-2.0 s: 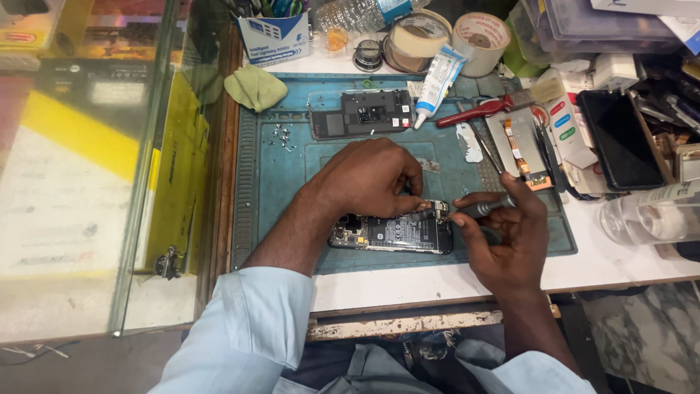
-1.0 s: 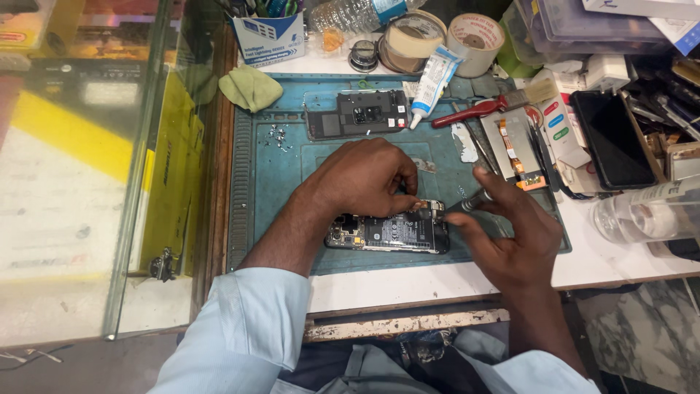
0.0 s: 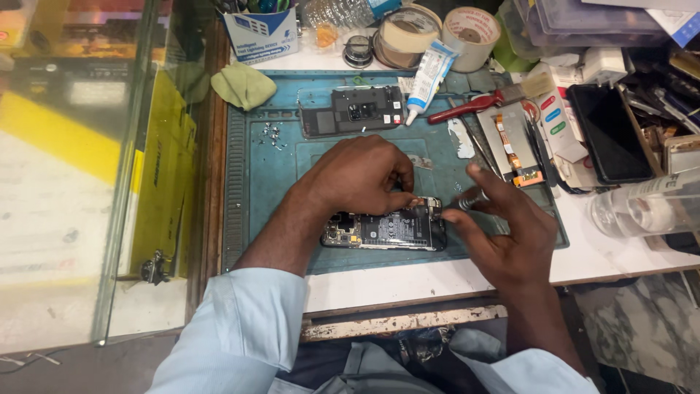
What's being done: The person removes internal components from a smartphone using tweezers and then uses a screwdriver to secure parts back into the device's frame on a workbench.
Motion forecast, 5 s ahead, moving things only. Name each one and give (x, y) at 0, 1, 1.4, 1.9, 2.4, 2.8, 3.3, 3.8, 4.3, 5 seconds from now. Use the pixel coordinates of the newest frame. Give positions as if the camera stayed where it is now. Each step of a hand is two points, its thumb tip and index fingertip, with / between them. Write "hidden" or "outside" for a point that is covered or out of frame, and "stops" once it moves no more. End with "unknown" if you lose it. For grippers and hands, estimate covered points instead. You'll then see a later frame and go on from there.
grey precision screwdriver: (465, 202) (491, 197) (515, 196) (515, 186) (517, 193) (506, 191) (491, 210) (494, 209) (489, 212) (496, 210)
left hand: (407, 207)/(401, 193) (406, 206)/(400, 193) (407, 205)/(400, 192) (408, 203)/(401, 191) (403, 203)/(400, 191) (412, 205)/(419, 185) (408, 202)/(408, 184) stops
right hand: (449, 216)/(474, 167) (474, 204)/(523, 161) (501, 198)/(555, 158) (502, 187)/(547, 150) (500, 192)/(553, 157) (494, 190)/(540, 153) (476, 210)/(514, 169) (479, 209)/(517, 169) (476, 212)/(508, 175) (480, 208)/(520, 170)

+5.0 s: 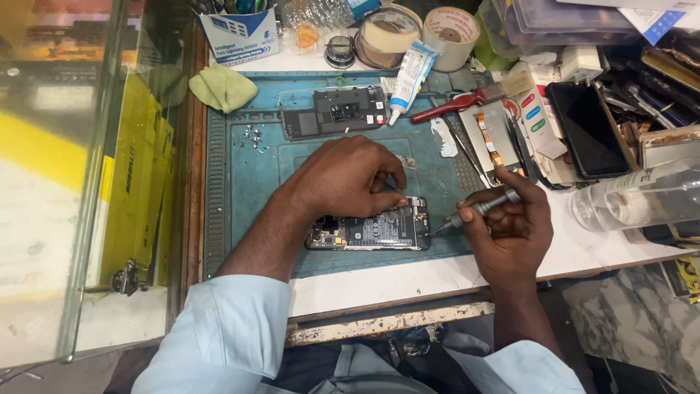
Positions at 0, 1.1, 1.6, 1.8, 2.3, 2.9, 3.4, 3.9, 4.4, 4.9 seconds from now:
grey precision screwdriver: (478, 210) (472, 209) (471, 215) (470, 215) (471, 216) (456, 226) (454, 228) (454, 231) (447, 235) (445, 230)
left hand: (395, 208)/(395, 190) (404, 224)/(412, 217) (401, 224)/(407, 217) (400, 223)/(409, 216) (391, 210)/(390, 190) (390, 215)/(390, 191) stops
right hand: (463, 208)/(500, 170) (460, 212)/(501, 192) (454, 223)/(492, 200) (455, 221)/(492, 200) (460, 221)/(500, 180) (441, 237)/(465, 192) (441, 238)/(465, 196) (440, 243)/(463, 200) (442, 252)/(454, 205) (433, 249)/(449, 198)

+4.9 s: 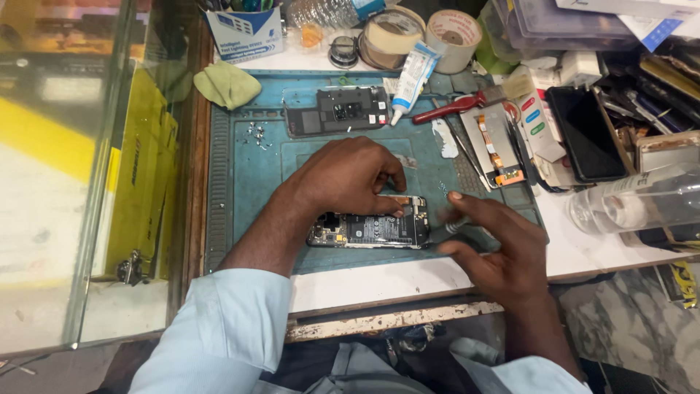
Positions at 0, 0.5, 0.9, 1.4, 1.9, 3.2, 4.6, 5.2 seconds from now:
grey precision screwdriver: (451, 228) (450, 229) (454, 231) (458, 233) (471, 217) (485, 218) (476, 226) (477, 230)
left hand: (393, 215)/(396, 192) (394, 215)/(396, 193) (394, 214)/(395, 192) (392, 216)/(397, 193) (391, 215)/(396, 192) (406, 229)/(418, 207) (411, 228)/(415, 219) (400, 215)/(401, 195)
right hand: (438, 246)/(455, 196) (435, 249)/(452, 195) (434, 245)/(454, 193) (443, 241)/(473, 195) (459, 220)/(496, 177) (472, 218)/(513, 187) (458, 233)/(499, 214) (466, 233)/(504, 196)

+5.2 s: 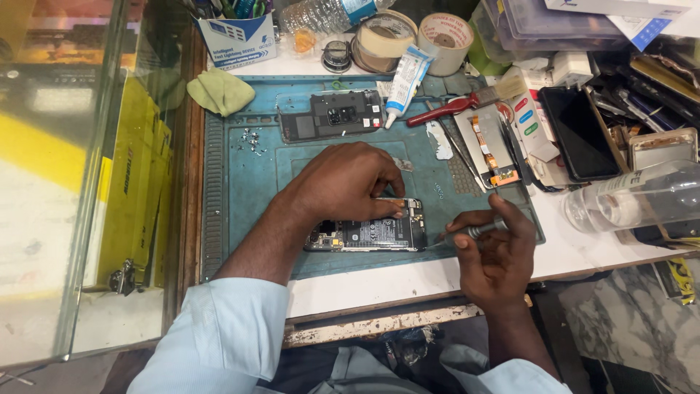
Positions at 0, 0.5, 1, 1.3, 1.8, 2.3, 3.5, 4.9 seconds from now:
grey precision screwdriver: (470, 232) (464, 233) (454, 236) (446, 234) (454, 231) (455, 232) (453, 204) (446, 200)
right hand: (460, 236)/(496, 198) (451, 236)/(483, 200) (452, 249)/(465, 201) (431, 251)/(448, 201) (441, 245)/(465, 192) (444, 246)/(467, 192) (438, 212)/(474, 168) (419, 214)/(448, 163)

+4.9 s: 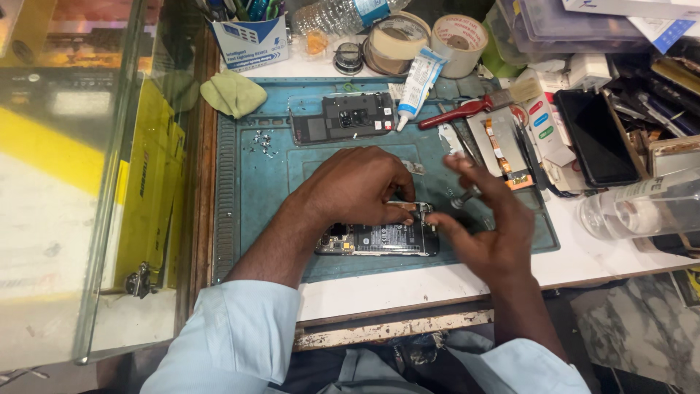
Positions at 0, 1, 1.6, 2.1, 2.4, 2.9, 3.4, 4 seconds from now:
grey precision screwdriver: (457, 202) (459, 202) (459, 201) (473, 197) (484, 197) (509, 180) (507, 180) (456, 226)
right hand: (429, 217)/(460, 165) (456, 210)/(467, 165) (457, 212)/(467, 164) (454, 213)/(492, 156) (469, 205)/(526, 151) (505, 174)/(514, 165) (501, 173)/(510, 168) (436, 239)/(453, 212)

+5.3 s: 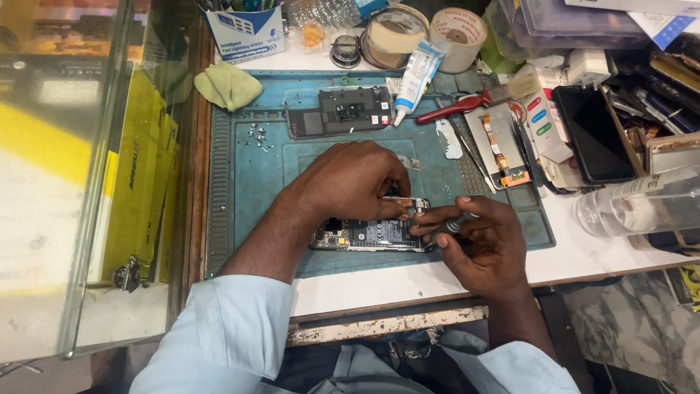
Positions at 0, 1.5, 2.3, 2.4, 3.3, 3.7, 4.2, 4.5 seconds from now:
grey precision screwdriver: (452, 225) (453, 233) (452, 229) (452, 228) (454, 230) (454, 225) (484, 216) (499, 187)
right hand: (438, 237)/(458, 197) (427, 248)/(458, 210) (448, 238)/(453, 191) (448, 237)/(452, 194) (448, 233)/(451, 196) (439, 242)/(460, 185) (471, 226)/(512, 170) (487, 190)/(496, 177)

